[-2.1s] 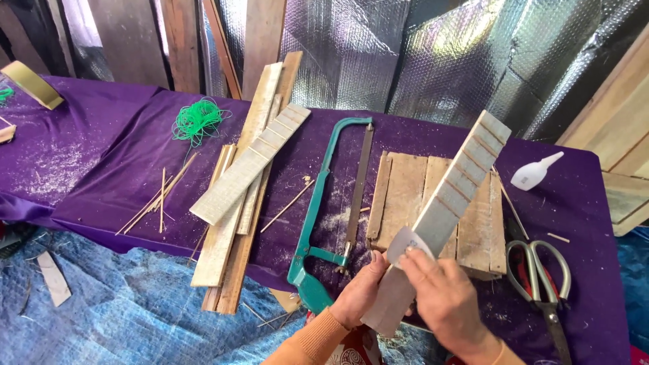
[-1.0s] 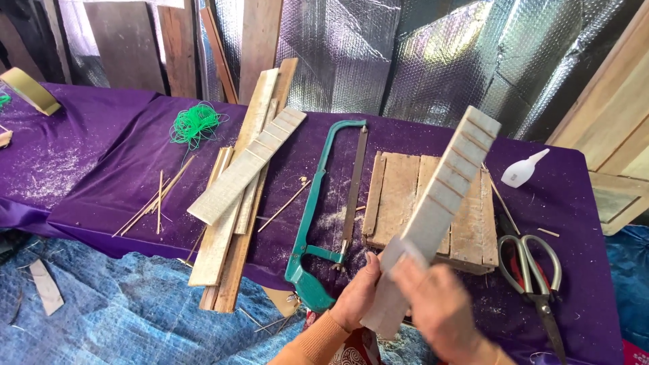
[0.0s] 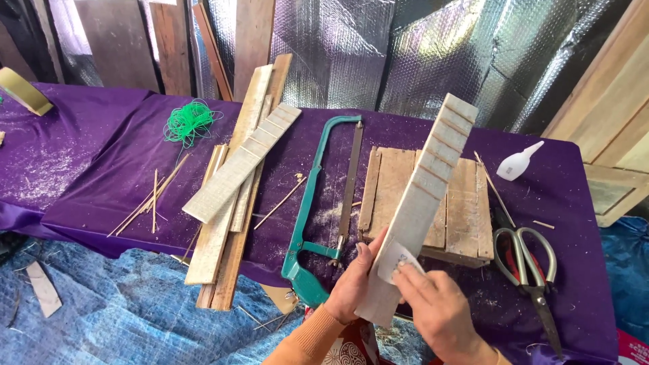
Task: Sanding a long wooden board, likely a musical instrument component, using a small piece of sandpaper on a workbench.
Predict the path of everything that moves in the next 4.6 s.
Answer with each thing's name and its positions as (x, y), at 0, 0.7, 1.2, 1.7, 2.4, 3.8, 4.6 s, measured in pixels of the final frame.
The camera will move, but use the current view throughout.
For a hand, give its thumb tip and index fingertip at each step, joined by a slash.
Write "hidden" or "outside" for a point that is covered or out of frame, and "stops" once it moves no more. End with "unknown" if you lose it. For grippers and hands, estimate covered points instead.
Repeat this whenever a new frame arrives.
pale wooden board with frets: (418, 210) (424, 211) (439, 151) (455, 158) stops
small piece of sandpaper: (399, 263) (442, 218) (455, 198) (440, 202) (432, 209) (432, 164) (442, 160)
left hand: (363, 247)/(395, 226) (375, 247)/(398, 224) (395, 187)/(418, 166) (403, 193)/(423, 176) (402, 190)/(420, 179) (394, 175)/(425, 186) (391, 172)/(425, 177)
right hand: (413, 281)/(400, 268) (454, 236)/(432, 227) (465, 222)/(449, 209) (454, 221)/(432, 211) (438, 229)/(419, 221) (439, 187)/(420, 184) (452, 187)/(431, 178)

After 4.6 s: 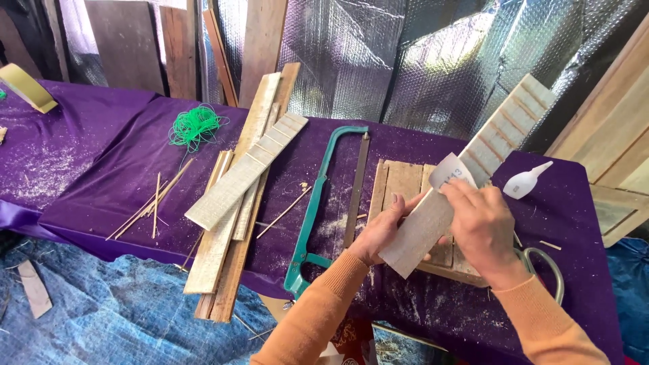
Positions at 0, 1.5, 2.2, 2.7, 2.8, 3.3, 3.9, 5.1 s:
small piece of sandpaper: (451, 175) (460, 170) (436, 193) (426, 201) (410, 219) (408, 218) (403, 243) (448, 203)
left hand: (401, 185)/(434, 192) (398, 185)/(435, 191) (395, 192)/(424, 205) (392, 190)/(425, 204) (389, 192)/(429, 195) (387, 190)/(425, 203) (383, 188)/(422, 193) (410, 204)/(424, 189)
right hand: (461, 203)/(440, 193) (465, 196)/(448, 191) (441, 214)/(421, 210) (428, 218)/(415, 212) (414, 237)/(403, 228) (417, 234)/(403, 225) (420, 258)/(399, 252) (451, 221)/(435, 215)

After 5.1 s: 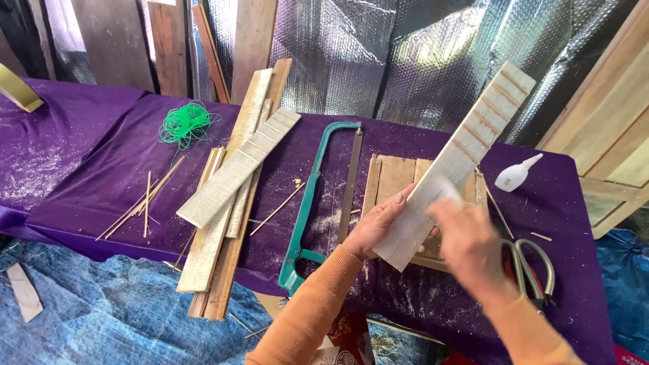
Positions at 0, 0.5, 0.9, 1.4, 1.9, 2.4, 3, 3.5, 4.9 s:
small piece of sandpaper: (441, 196) (429, 207) (401, 241) (404, 239) (485, 167) (452, 194) (460, 187) (468, 176) (460, 166)
left hand: (403, 198)/(418, 183) (407, 195)/(416, 181) (406, 198)/(421, 179) (405, 199)/(422, 182) (408, 203)/(436, 188) (406, 200)/(419, 186) (410, 199)/(421, 185) (409, 203)/(435, 191) (418, 199)/(427, 181)
right hand: (444, 213)/(429, 208) (438, 227)/(422, 224) (417, 258)/(400, 250) (417, 255)/(403, 249) (496, 191)/(471, 181) (459, 214)/(441, 208) (467, 213)/(448, 207) (474, 199)/(460, 192) (468, 186)/(450, 184)

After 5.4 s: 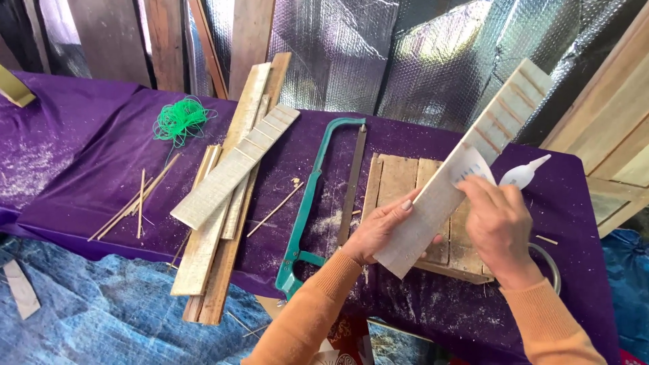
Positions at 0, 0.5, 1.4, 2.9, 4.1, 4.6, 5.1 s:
pale wooden board with frets: (461, 169) (462, 170) (468, 174) (460, 169) (456, 165) (456, 161) (469, 138)
small piece of sandpaper: (469, 169) (472, 177) (457, 161) (438, 178) (456, 271) (465, 287) (475, 285)
left hand: (412, 207)/(430, 187) (412, 207)/(428, 187) (419, 206)/(433, 189) (391, 183)/(425, 191) (408, 204)/(423, 182) (411, 203)/(434, 178) (419, 181)/(442, 165)
right hand: (482, 189)/(460, 182) (482, 197)/(463, 190) (473, 185)/(453, 182) (447, 200)/(429, 199) (451, 298)/(455, 290) (468, 308)/(473, 301) (478, 307)/(484, 300)

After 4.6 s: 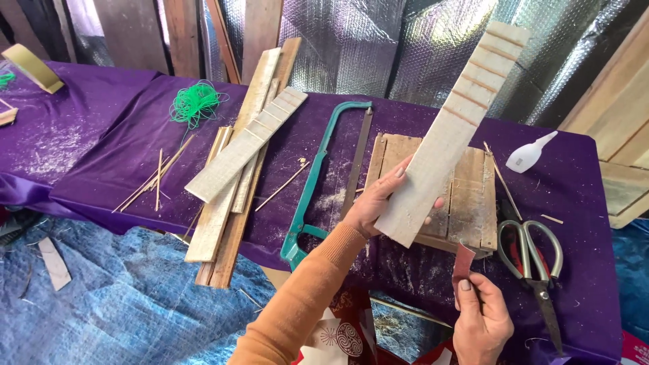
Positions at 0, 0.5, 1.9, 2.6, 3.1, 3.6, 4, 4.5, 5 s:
pale wooden board with frets: (451, 135) (466, 113) (488, 138) (483, 138) (480, 138) stops
small piece of sandpaper: (462, 264) (472, 261) (462, 183) (500, 148) (491, 153) (484, 163) (488, 159) (483, 162) (463, 179)
left hand: (405, 176)/(431, 153) (415, 155)/(441, 141) (429, 172)/(447, 157) (427, 171)/(450, 154) (425, 170)/(449, 153) (427, 168)/(443, 154) (427, 171)/(449, 154) (426, 167)/(440, 154) (428, 165)/(441, 153)
right hand: (464, 284)/(470, 277) (474, 282)/(480, 275) (465, 200)/(458, 188) (498, 168)/(490, 156) (488, 175)/(479, 164) (479, 186)/(468, 176) (481, 180)/(475, 168) (479, 184)/(467, 173) (470, 200)/(455, 189)

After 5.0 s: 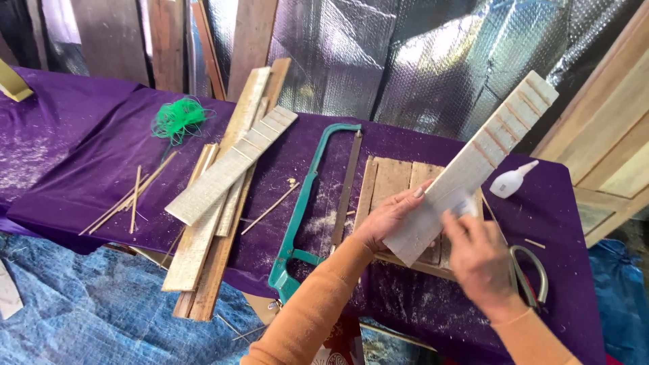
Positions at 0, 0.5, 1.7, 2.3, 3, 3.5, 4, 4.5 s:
small piece of sandpaper: (457, 206) (452, 201) (462, 160) (467, 158) (489, 165) (488, 158) (487, 155) (482, 152)
left hand: (425, 192)/(435, 179) (420, 193)/(431, 180) (411, 175)/(438, 180) (420, 181)/(436, 175) (416, 192)/(438, 172) (422, 192)/(439, 176) (421, 194)/(441, 176) (426, 191)/(439, 179)
right hand: (464, 226)/(450, 215) (459, 222)/(444, 214) (459, 183)/(447, 177) (470, 181)/(457, 167) (494, 186)/(482, 167) (479, 173)/(475, 162) stops

